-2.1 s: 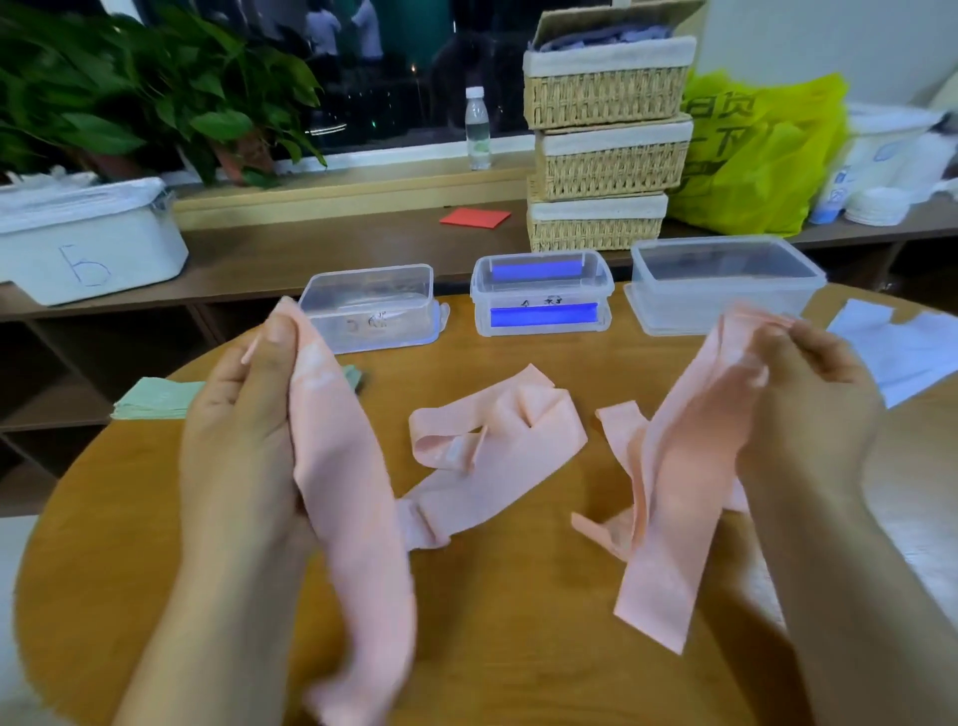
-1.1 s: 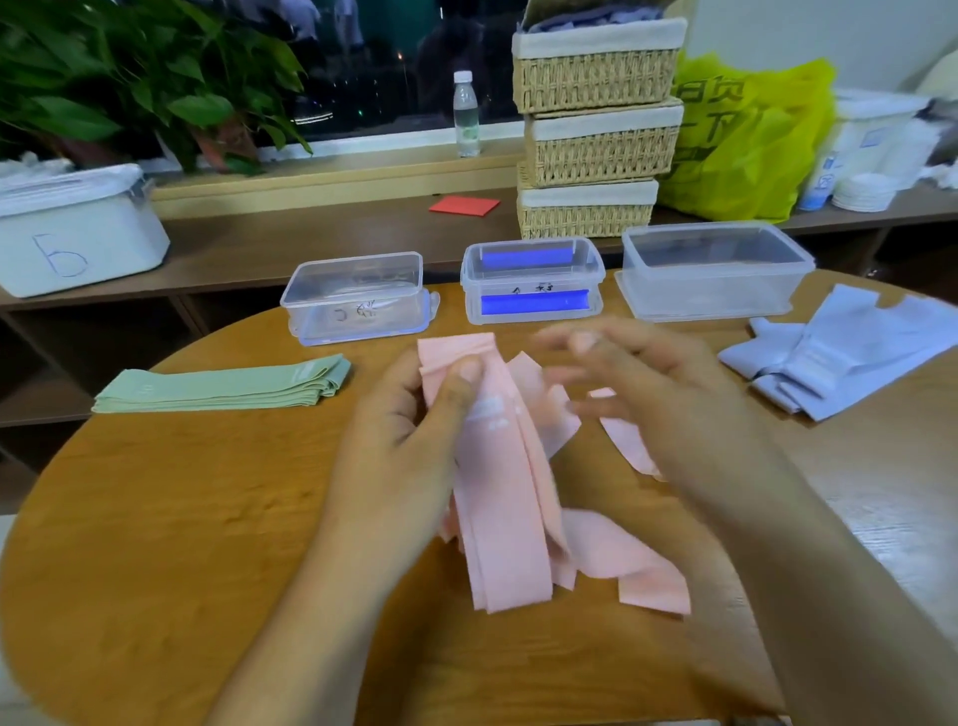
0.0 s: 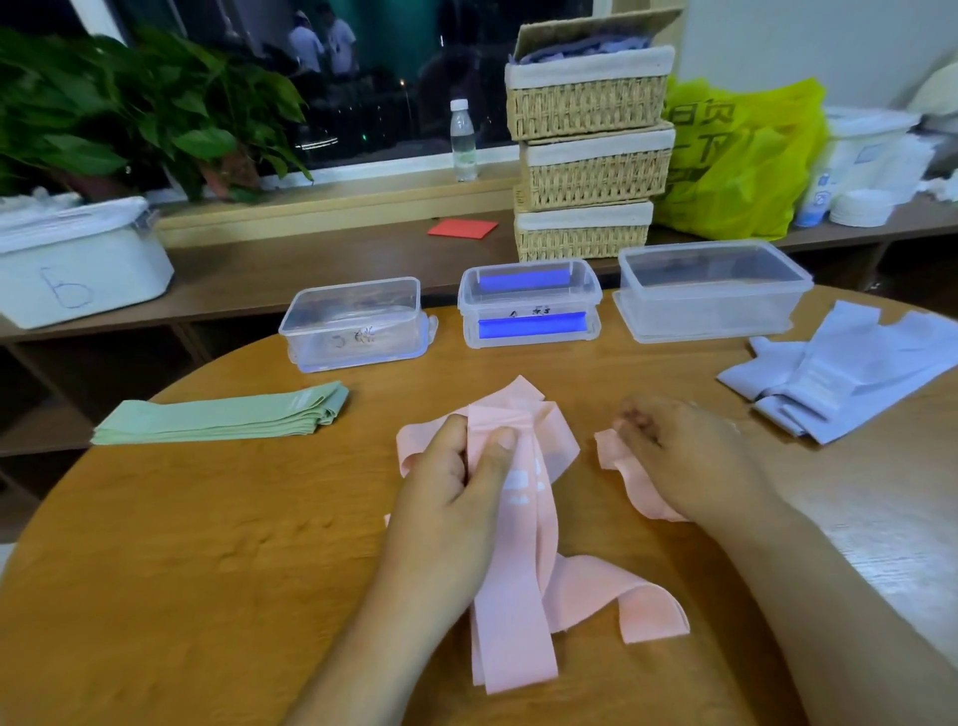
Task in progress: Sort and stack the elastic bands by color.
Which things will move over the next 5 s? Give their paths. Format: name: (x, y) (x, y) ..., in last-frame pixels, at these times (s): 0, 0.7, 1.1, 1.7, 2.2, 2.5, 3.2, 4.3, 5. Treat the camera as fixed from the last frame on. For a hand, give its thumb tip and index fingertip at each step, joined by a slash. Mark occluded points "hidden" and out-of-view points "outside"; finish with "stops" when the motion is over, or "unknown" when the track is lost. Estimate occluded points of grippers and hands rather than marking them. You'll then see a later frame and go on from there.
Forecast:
stack of pink elastic bands: (516, 561) (497, 529) (489, 529) (491, 538) (485, 546) (491, 562) (510, 590) hidden outside
pink elastic band: (636, 479) (643, 446) (589, 490) (597, 526) (575, 503) (566, 528) (562, 538) hidden hidden
left hand: (503, 422)/(516, 435) (468, 397)/(489, 404) (469, 399)/(491, 406) (469, 403)/(492, 406) (474, 407)/(494, 409) (485, 401)/(504, 403) (508, 423)/(536, 404) unknown
right hand: (626, 417)/(613, 416) (644, 336)/(638, 321) (581, 364)/(557, 366) (572, 435)/(563, 346) (555, 395)/(551, 396) (527, 408)/(530, 406) (523, 394)/(528, 379) (298, 610)/(324, 584) outside

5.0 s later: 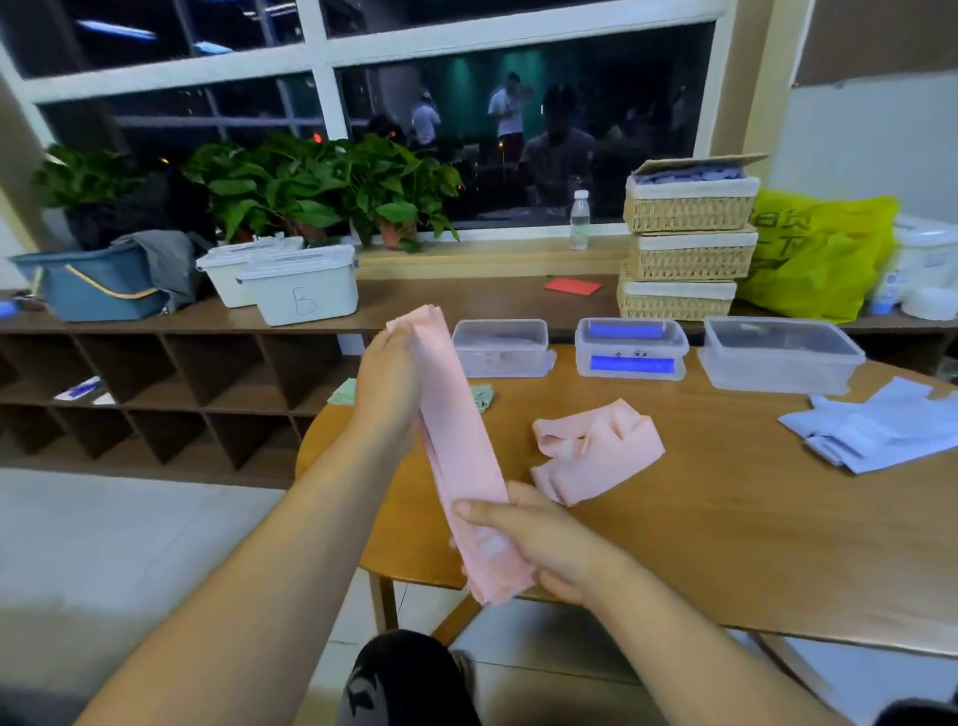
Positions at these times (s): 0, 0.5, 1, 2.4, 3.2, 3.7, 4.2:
stack of pink elastic bands: (461, 449) (385, 439) (389, 460) stops
pink elastic band: (606, 464) (606, 464) (606, 464) (619, 452) (505, 422) (381, 406) (380, 449)
left hand: (417, 323)/(429, 330) (310, 405)/(309, 414) (322, 445)/(298, 440) (584, 489)/(588, 469) (462, 304)/(470, 315) (291, 371)/(301, 378) (313, 427)/(294, 438)
right hand: (457, 505)/(453, 504) (455, 447)/(454, 438) (491, 453)/(498, 441) (598, 470)/(593, 490) (503, 483)/(479, 471) (470, 431)/(466, 417) (461, 453)/(461, 439)

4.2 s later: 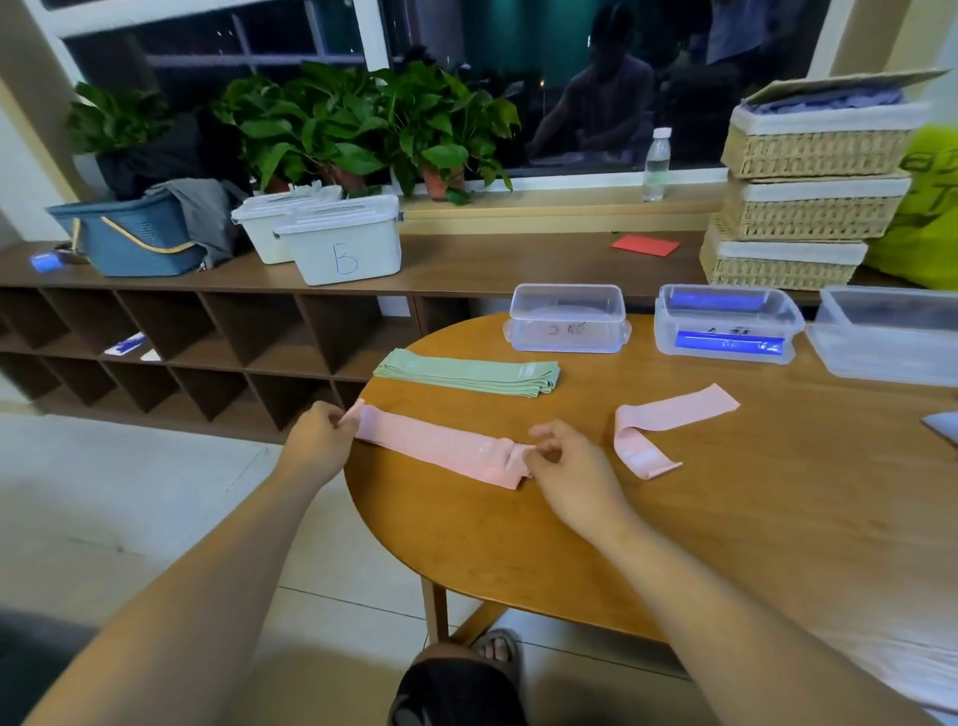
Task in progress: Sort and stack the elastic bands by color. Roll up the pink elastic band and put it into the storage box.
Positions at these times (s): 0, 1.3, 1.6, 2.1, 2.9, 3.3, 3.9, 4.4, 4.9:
pink elastic band: (647, 418) (665, 402) (661, 405) (681, 424) (715, 447) (711, 444) (726, 447) (728, 451) (731, 453)
left hand: (360, 407)/(338, 416) (644, 400)/(643, 393) (634, 420)/(647, 405) (643, 442)/(669, 419) (670, 473)/(707, 471) (718, 509)/(724, 503) (723, 528)/(731, 517) (729, 534)/(739, 524) (748, 537)/(736, 479)
right hand: (531, 449)/(529, 431) (704, 449)/(700, 421) (733, 410)/(721, 400) (763, 379)/(754, 385) (751, 404)/(744, 387) (735, 397)/(720, 377) (778, 497)/(748, 487) (764, 511)/(737, 493) (752, 540)/(743, 471)

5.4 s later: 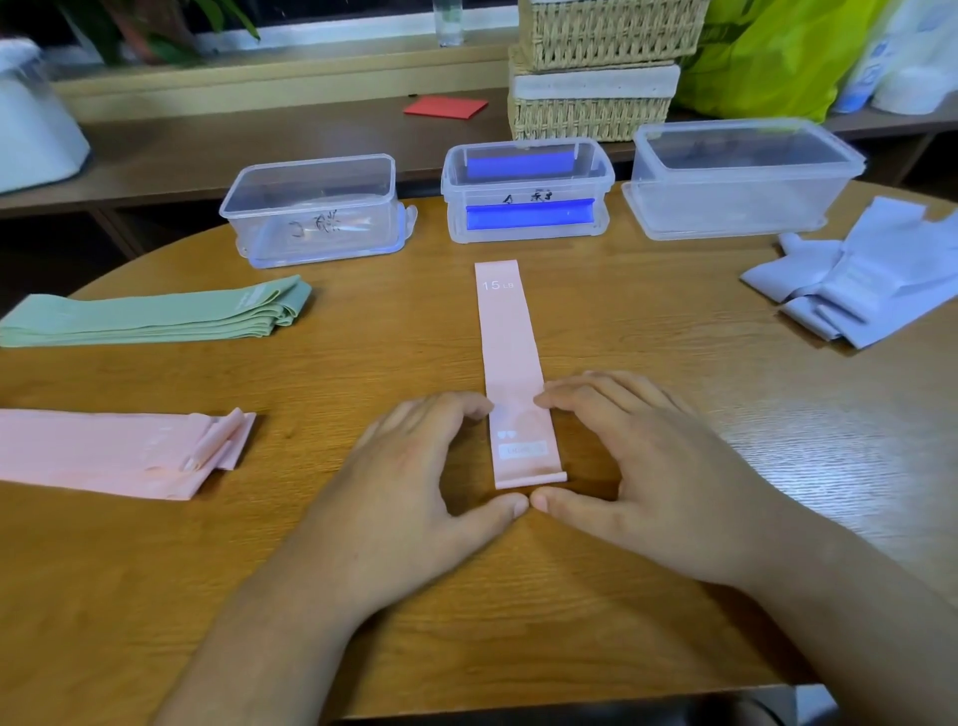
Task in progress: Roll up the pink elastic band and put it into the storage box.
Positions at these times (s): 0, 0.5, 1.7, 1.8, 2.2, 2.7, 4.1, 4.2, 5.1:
pink elastic band: (513, 371) (513, 370) (513, 370) (513, 370) (511, 365) (511, 364) (511, 346) (510, 344) (516, 379)
left hand: (530, 504)/(505, 395) (505, 478)/(522, 468) (509, 478)/(520, 464) (507, 478)/(519, 461) (494, 466)/(512, 437) (478, 464)/(512, 433) (491, 457)/(519, 399) (493, 456)/(520, 393) (472, 441)/(499, 385)
right hand: (537, 493)/(531, 396) (549, 482)/(537, 462) (553, 484)/(534, 465) (552, 487)/(533, 466) (556, 477)/(531, 461) (557, 468)/(533, 461) (561, 450)/(531, 411) (562, 453)/(525, 422) (559, 464)/(540, 442)

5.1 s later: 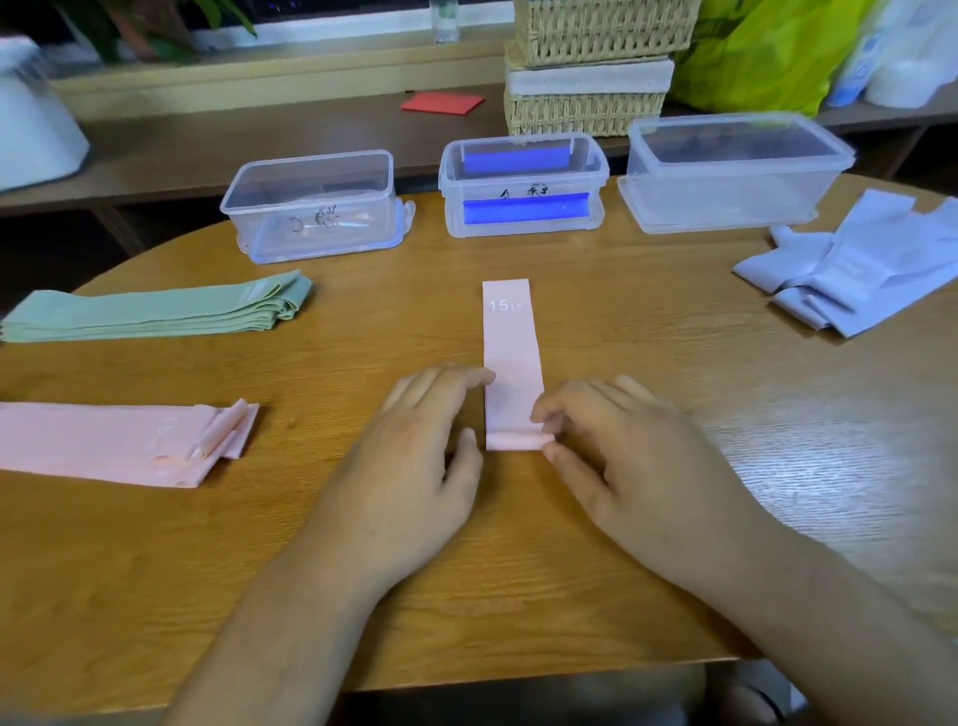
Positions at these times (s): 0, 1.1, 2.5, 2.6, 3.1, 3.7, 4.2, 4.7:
pink elastic band: (513, 368) (509, 355) (501, 317) (500, 317) (500, 397) (506, 398) (501, 384) (502, 371)
left hand: (471, 428)/(497, 373) (487, 440)/(505, 387) (470, 425)/(467, 337) (470, 421)/(466, 335) (463, 439)/(499, 421) (471, 436)/(503, 419) (478, 437)/(496, 381) (476, 440)/(505, 378)
right hand: (555, 450)/(537, 429) (570, 433)/(530, 413) (511, 355)/(506, 317) (518, 351)/(506, 321) (528, 441)/(509, 413) (585, 407)/(544, 391) (562, 426)/(525, 393) (561, 426)/(523, 372)

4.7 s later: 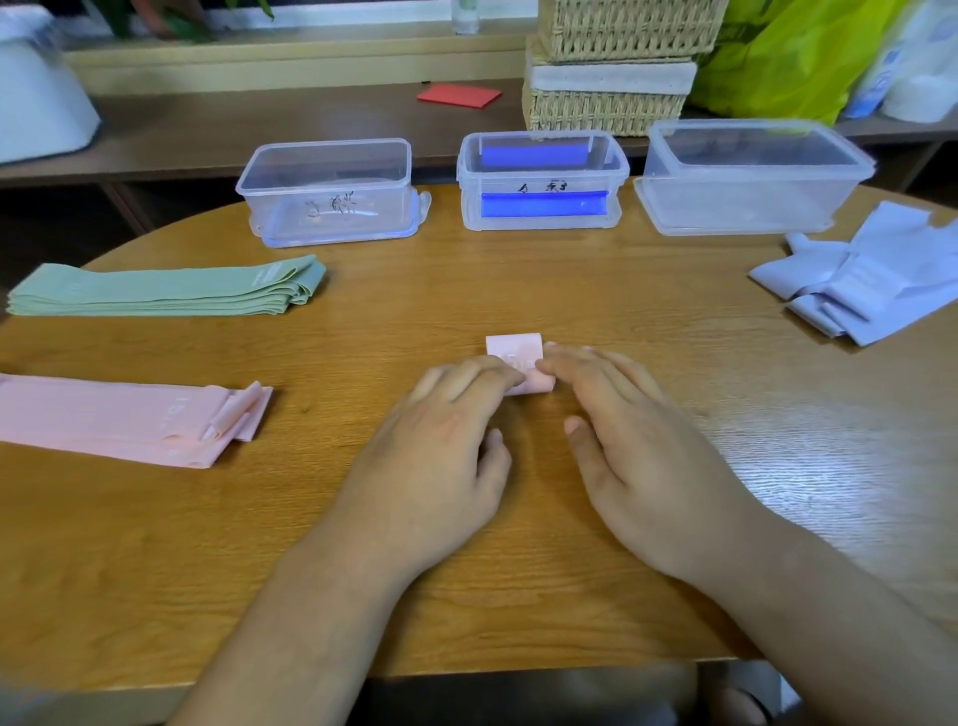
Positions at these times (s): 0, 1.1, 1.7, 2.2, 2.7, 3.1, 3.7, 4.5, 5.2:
pink elastic band: (521, 365) (502, 333) (482, 317) (444, 356) (429, 367) (435, 374) (440, 337) (367, 303) (279, 145)
left hand: (493, 433)/(524, 373) (440, 387)/(412, 289) (472, 390)/(440, 256) (472, 394)/(439, 299) (454, 405)/(446, 330) (458, 415)/(446, 325) (427, 365)/(401, 292) (354, 307)/(353, 278) (181, 304)/(185, 275)
right hand: (578, 422)/(542, 367) (498, 339)/(493, 316) (484, 306)/(439, 310) (455, 324)/(399, 353) (418, 376)/(397, 388) (429, 380)/(405, 384) (440, 353)/(422, 337) (384, 328)/(375, 301) (285, 154)/(294, 155)

